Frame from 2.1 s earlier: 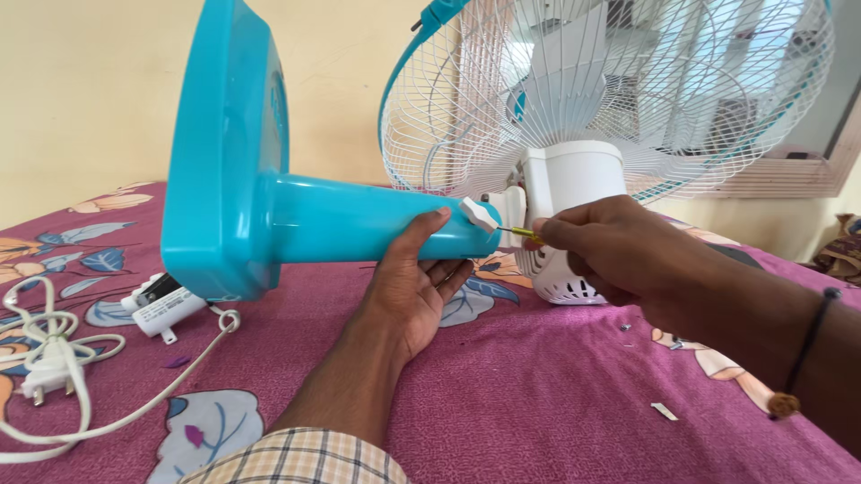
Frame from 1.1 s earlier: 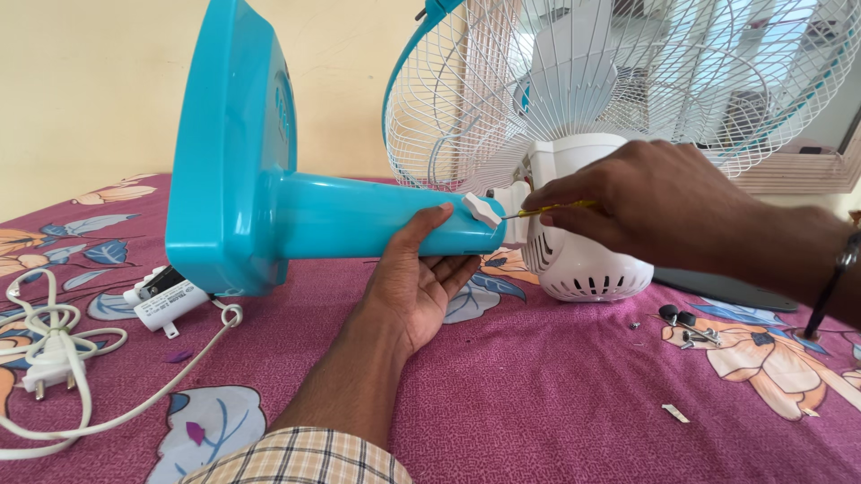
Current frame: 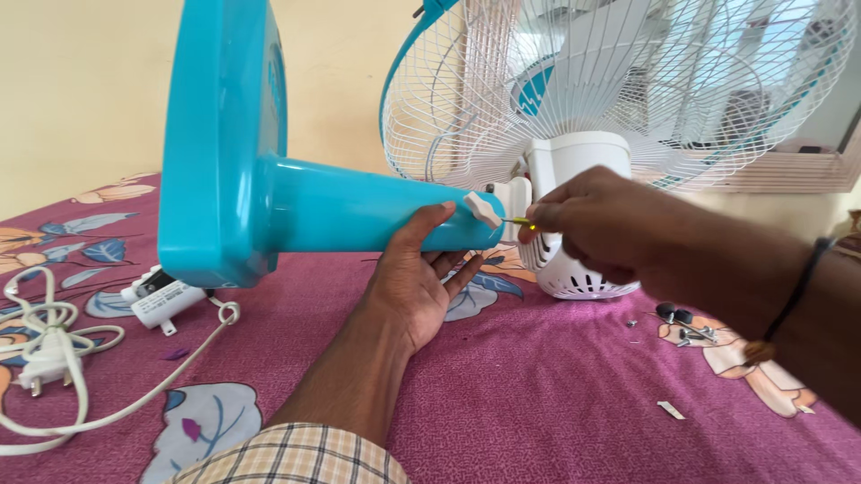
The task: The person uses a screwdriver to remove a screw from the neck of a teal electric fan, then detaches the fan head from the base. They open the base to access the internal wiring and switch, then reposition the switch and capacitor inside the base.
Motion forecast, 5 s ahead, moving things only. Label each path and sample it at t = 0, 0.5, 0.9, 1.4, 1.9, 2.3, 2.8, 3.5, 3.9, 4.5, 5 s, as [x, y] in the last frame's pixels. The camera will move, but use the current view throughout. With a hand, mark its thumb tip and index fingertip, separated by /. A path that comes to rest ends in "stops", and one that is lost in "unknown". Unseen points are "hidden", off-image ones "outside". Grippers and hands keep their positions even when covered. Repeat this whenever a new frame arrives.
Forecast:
yellow screwdriver: [535, 226] [533, 246] [536, 251] [557, 214] [561, 196] [527, 209] [524, 214] [529, 242] [603, 249] [588, 350] [588, 350]
left hand: [449, 207]/[454, 211] [451, 207]/[449, 210] [448, 205]/[447, 212] [451, 208]/[445, 210] [452, 207]/[449, 210] [451, 207]/[450, 207] [451, 207]/[454, 208] [451, 207]/[454, 212] [450, 198]/[444, 216] [443, 194]/[434, 220] [441, 189]/[440, 222]
right hand: [528, 211]/[521, 246] [539, 232]/[508, 243] [543, 239]/[513, 258] [547, 220]/[546, 211] [544, 204]/[540, 209] [519, 210]/[518, 207] [530, 211]/[532, 224] [529, 242]/[513, 276] [618, 242]/[590, 273] [598, 315]/[587, 305] [586, 248]/[611, 241]

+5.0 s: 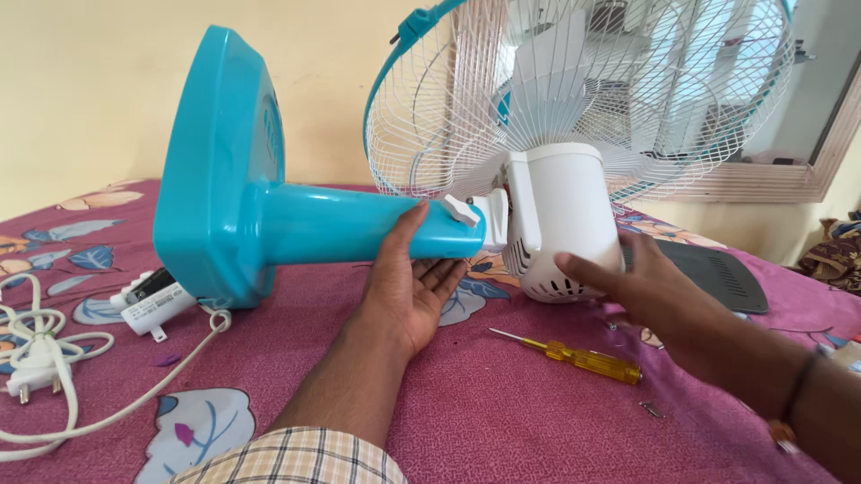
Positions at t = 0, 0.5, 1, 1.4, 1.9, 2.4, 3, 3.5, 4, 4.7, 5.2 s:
teal and white table fan: [377, 225] [372, 227] [379, 226] [393, 231] [398, 233] [440, 227] [445, 227] [414, 216] [385, 223] [408, 223] [437, 224]
left hand: [424, 205]/[426, 236] [416, 204]/[443, 233] [416, 206]/[436, 233] [433, 205]/[459, 236] [513, 264]/[495, 289] [454, 282]/[417, 206] [443, 276]/[422, 221] [445, 232]/[445, 207] [537, 254]/[524, 241] [377, 277]/[342, 244] [445, 285]/[417, 248]
right hand: [561, 259]/[586, 251] [548, 243]/[592, 237] [538, 271]/[602, 230] [550, 268]/[590, 217] [550, 275]/[625, 228] [546, 280]/[620, 235] [554, 271]/[587, 233] [529, 248]/[536, 218] [543, 262]/[560, 229] [554, 242]/[542, 244] [548, 235]/[542, 239]

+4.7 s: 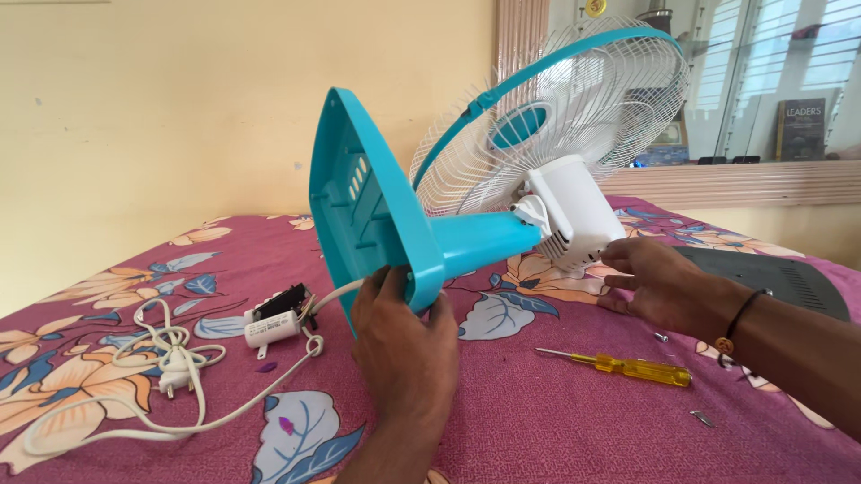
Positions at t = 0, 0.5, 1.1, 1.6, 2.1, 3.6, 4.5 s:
teal and white table fan: [464, 242] [489, 241] [494, 238] [473, 221] [490, 210] [542, 208] [545, 207]
black push-button switch: [278, 304] [278, 304] [278, 304] [278, 304] [278, 304] [278, 304] [451, 317]
white cylindrical capacitor: [272, 329] [272, 329] [272, 329] [272, 329] [272, 329] [272, 329] [460, 362]
left hand: [438, 293]/[405, 263] [503, 299]/[475, 265] [502, 269]/[478, 260] [548, 294]/[516, 266] [571, 300]/[536, 257] [407, 190]/[410, 225] [459, 331]/[407, 319]
right hand: [606, 254]/[593, 257] [599, 247]/[593, 252] [605, 263]/[602, 259] [589, 270]/[580, 265] [587, 294]/[583, 282] [633, 244]/[605, 194] [637, 251]/[661, 242]

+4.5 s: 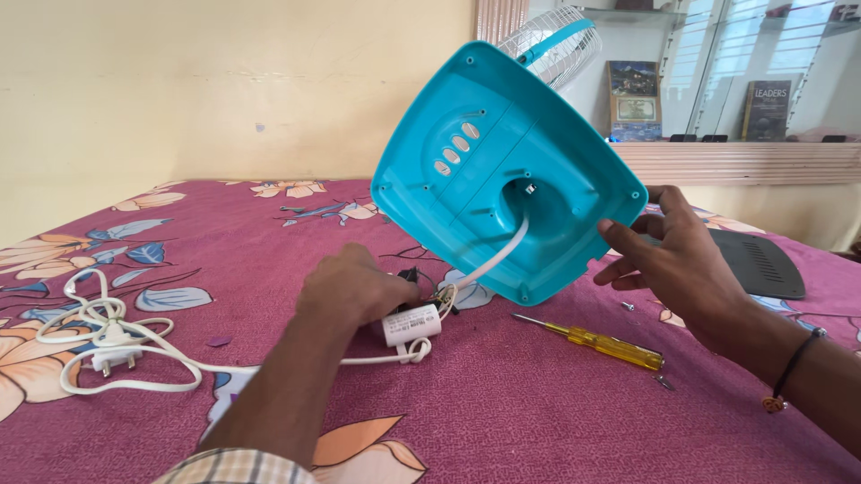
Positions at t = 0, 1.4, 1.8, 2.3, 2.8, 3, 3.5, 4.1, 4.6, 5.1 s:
teal and white table fan: [511, 171] [519, 158] [519, 158] [519, 158] [535, 165] [536, 171] stops
black push-button switch: [406, 280] [536, 152] [533, 168] [548, 185] [526, 176] [506, 165] [504, 153] [495, 159] [491, 153] [488, 154]
white cylindrical capacitor: [412, 324] [514, 282] [520, 294] [520, 295] [515, 293] [500, 284] [494, 274] [487, 277] stops
white power cord with plug: [116, 336] [173, 324] [181, 323] stops
left hand: [421, 297]/[369, 285] [538, 152]/[538, 145] [554, 162]/[544, 162] [433, 142]/[391, 127] [461, 195]/[433, 146] [472, 187]/[438, 149] [493, 181]/[437, 143] [467, 173]/[434, 143] [484, 190]/[435, 145] [487, 193]/[434, 148]
right hand: [601, 220]/[625, 212] [588, 166]/[585, 156] [573, 162]/[575, 164] [596, 166]/[596, 166] [575, 153]/[573, 155] [555, 142]/[557, 144] [551, 129]/[553, 126] [539, 140]/[545, 133] [535, 133]/[538, 132] [533, 129]/[536, 130]

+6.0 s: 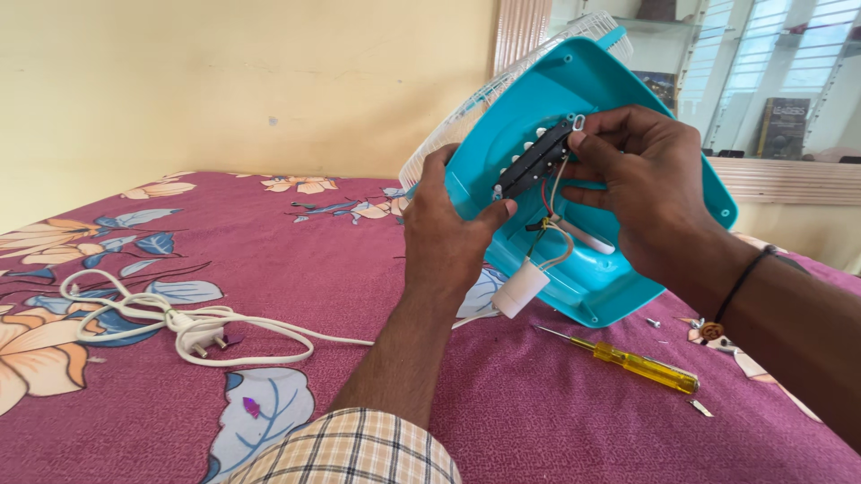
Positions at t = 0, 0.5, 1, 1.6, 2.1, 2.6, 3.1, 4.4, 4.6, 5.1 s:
left hand: [515, 206]/[463, 150] [509, 208]/[460, 141] [506, 200]/[451, 132] [521, 210]/[468, 129] [514, 200]/[491, 182] [519, 197]/[491, 175] [530, 209]/[500, 188] [515, 207]/[486, 179] stops
right hand: [574, 134]/[576, 137] [587, 128]/[592, 131] [583, 130]/[584, 132] [589, 124]/[587, 126] [567, 136]/[571, 131] [584, 131]/[582, 130] [588, 127]/[585, 126] [565, 128]/[569, 128] [558, 128]/[566, 128] [557, 127]/[564, 127]

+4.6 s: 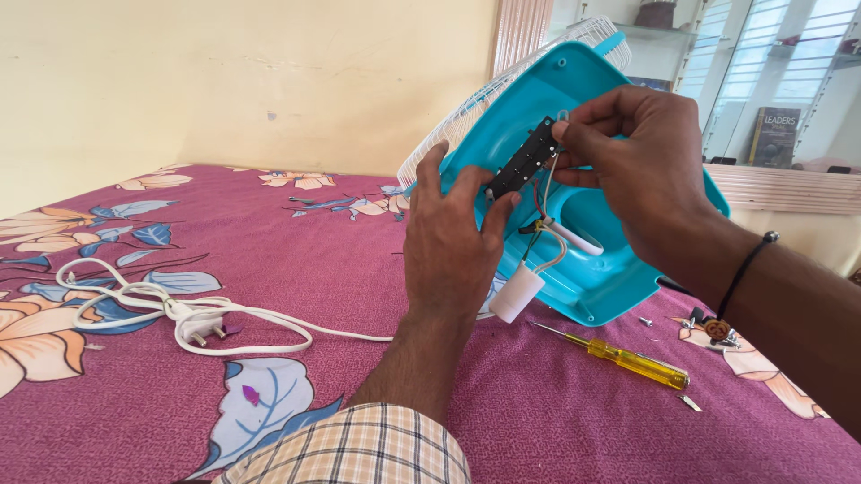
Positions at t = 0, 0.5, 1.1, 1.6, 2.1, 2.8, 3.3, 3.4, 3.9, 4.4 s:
left hand: [517, 199]/[488, 178] [517, 194]/[486, 178] [503, 206]/[489, 177] [506, 210]/[486, 186] [508, 211]/[486, 187] [508, 206]/[485, 190] [507, 207]/[483, 190] [506, 208]/[482, 195] [504, 209]/[480, 192] [503, 209]/[475, 191]
right hand: [561, 129]/[569, 130] [561, 128]/[568, 128] [564, 131]/[561, 144] [564, 132]/[562, 138] [571, 137]/[570, 136] [569, 131]/[566, 135] [578, 146]/[575, 141] [579, 146]/[574, 139] [559, 137]/[562, 157] [564, 131]/[565, 146]

